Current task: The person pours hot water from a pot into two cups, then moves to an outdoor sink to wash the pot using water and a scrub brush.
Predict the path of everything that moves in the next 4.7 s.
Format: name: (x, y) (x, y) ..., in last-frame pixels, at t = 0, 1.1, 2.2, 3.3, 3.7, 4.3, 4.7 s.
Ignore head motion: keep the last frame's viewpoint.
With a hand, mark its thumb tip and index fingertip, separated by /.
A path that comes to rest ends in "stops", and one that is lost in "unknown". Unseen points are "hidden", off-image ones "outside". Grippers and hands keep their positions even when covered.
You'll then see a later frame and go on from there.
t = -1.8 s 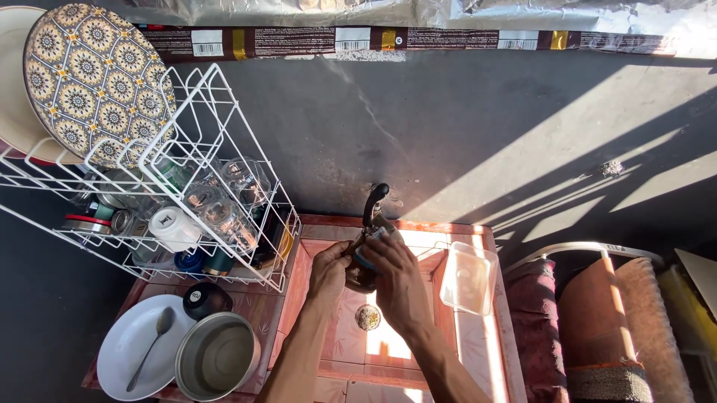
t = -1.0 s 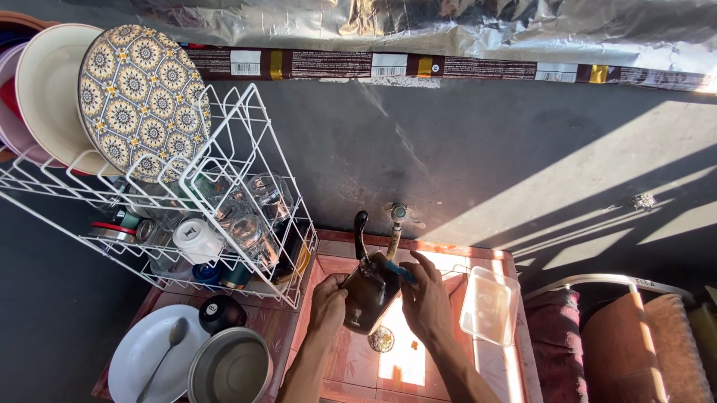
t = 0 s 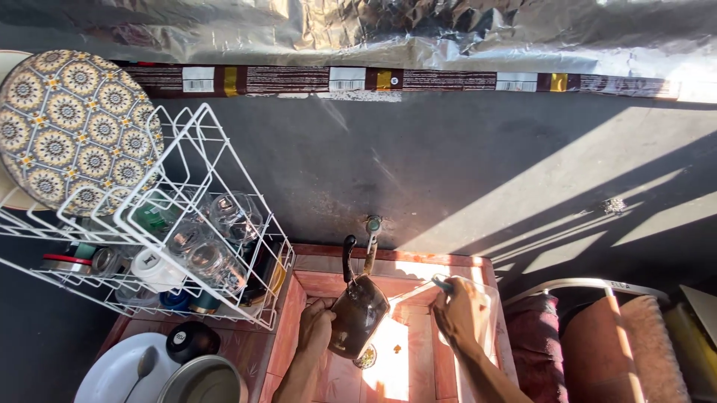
small dark pot with black handle: (357, 317) (378, 316) (366, 319) (367, 311) (367, 321) (364, 311) (359, 305)
blue scrub sponge: (443, 285) (454, 294) (376, 302) (366, 306) (379, 292) (375, 288) (374, 286)
left hand: (332, 316)/(342, 307) (356, 308)/(363, 306) (352, 310)/(355, 303) (360, 318)/(346, 300) (346, 330)/(329, 299) (347, 313)/(338, 299) (329, 304)/(331, 285)
right hand: (438, 294)/(440, 286) (453, 305)/(458, 295) (385, 309)/(374, 295) (388, 322)/(367, 298) (381, 317)/(374, 283) (387, 317)/(374, 278) (379, 311)/(370, 273)

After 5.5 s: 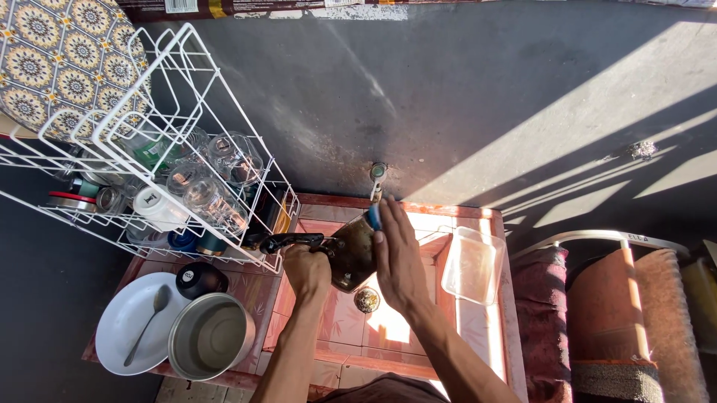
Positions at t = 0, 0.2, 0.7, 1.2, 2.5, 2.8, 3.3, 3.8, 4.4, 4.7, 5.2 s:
small dark pot with black handle: (352, 253) (341, 262) (352, 246) (352, 242) (369, 240) (376, 230) (420, 239) (428, 245) (420, 245) (415, 241) (380, 228)
blue scrub sponge: (374, 217) (343, 237) (341, 233) (375, 213) (373, 198) (399, 189) (454, 199) (456, 246) (461, 246) (473, 232) (385, 195)
left hand: (314, 255)/(318, 244) (310, 254)/(316, 243) (312, 249)/(317, 243) (309, 241)/(312, 241) (350, 210)/(355, 191) (347, 209)/(363, 194) (400, 219)/(414, 207) (412, 234)/(420, 222) (406, 239)/(413, 227) (397, 233)/(404, 224) (363, 212)/(372, 207)
right hand: (370, 242)/(370, 208) (363, 247)/(364, 210) (352, 251)/(348, 214) (373, 228)/(376, 189) (368, 203)/(375, 202) (394, 183)/(387, 162) (452, 194)/(446, 180) (456, 252)/(462, 238) (443, 253)/(449, 252) (469, 245)/(473, 243) (397, 223)/(389, 201)

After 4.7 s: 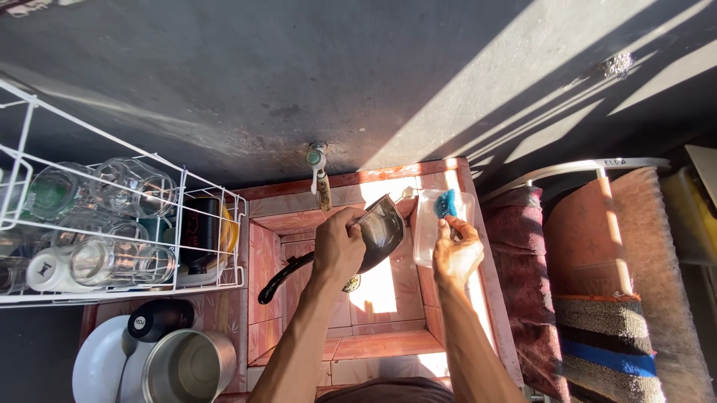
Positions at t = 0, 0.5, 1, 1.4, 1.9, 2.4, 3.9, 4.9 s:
small dark pot with black handle: (376, 233) (320, 238) (276, 266) (275, 273) (295, 251) (286, 246) (299, 267) (300, 289)
blue scrub sponge: (447, 206) (307, 206) (252, 235) (268, 235) (273, 243) (269, 236) (293, 209) (287, 246)
left hand: (355, 226)/(362, 214) (293, 222)/(306, 212) (244, 240)/(261, 223) (246, 242)/(266, 224) (263, 241)/(280, 227) (251, 253)/(269, 234) (281, 243)/(291, 220) (287, 265)/(287, 243)
right hand: (444, 223)/(449, 219) (331, 238)/(312, 216) (270, 278)/(237, 255) (290, 275)/(249, 237) (270, 279)/(270, 221) (271, 275)/(260, 220) (291, 241)/(279, 211) (280, 271)/(268, 253)

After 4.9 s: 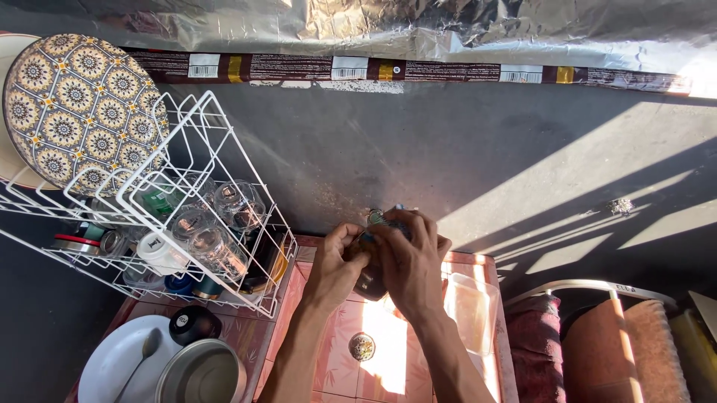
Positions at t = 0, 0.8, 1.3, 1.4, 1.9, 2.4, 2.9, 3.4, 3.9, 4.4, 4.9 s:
small dark pot with black handle: (372, 269) (374, 280) (375, 273) (373, 272) (379, 270) (384, 265) (383, 265) (374, 269) (387, 268) (388, 268) (381, 269)
blue scrub sponge: (381, 229) (394, 253) (398, 241) (391, 247) (400, 229) (420, 241) (415, 233) (384, 225) (422, 233) hidden hidden
left hand: (366, 252)/(369, 237) (373, 262)/(382, 239) (369, 266)/(382, 232) (367, 268)/(383, 233) (373, 265)/(384, 232) (373, 269)/(380, 246) (367, 260)/(361, 259) (367, 251)/(359, 252) (363, 262)/(356, 264) (369, 256)/(371, 255) (360, 251)/(361, 259)
right hand: (374, 244)/(369, 232) (378, 247)/(380, 239) (372, 252)/(371, 242) (371, 255)/(370, 244) (379, 247)/(377, 238) (398, 229)/(399, 225) (411, 225)/(410, 224) (375, 243)/(374, 239) (414, 222)/(408, 218) (414, 232)/(403, 220) (408, 231)/(396, 213)

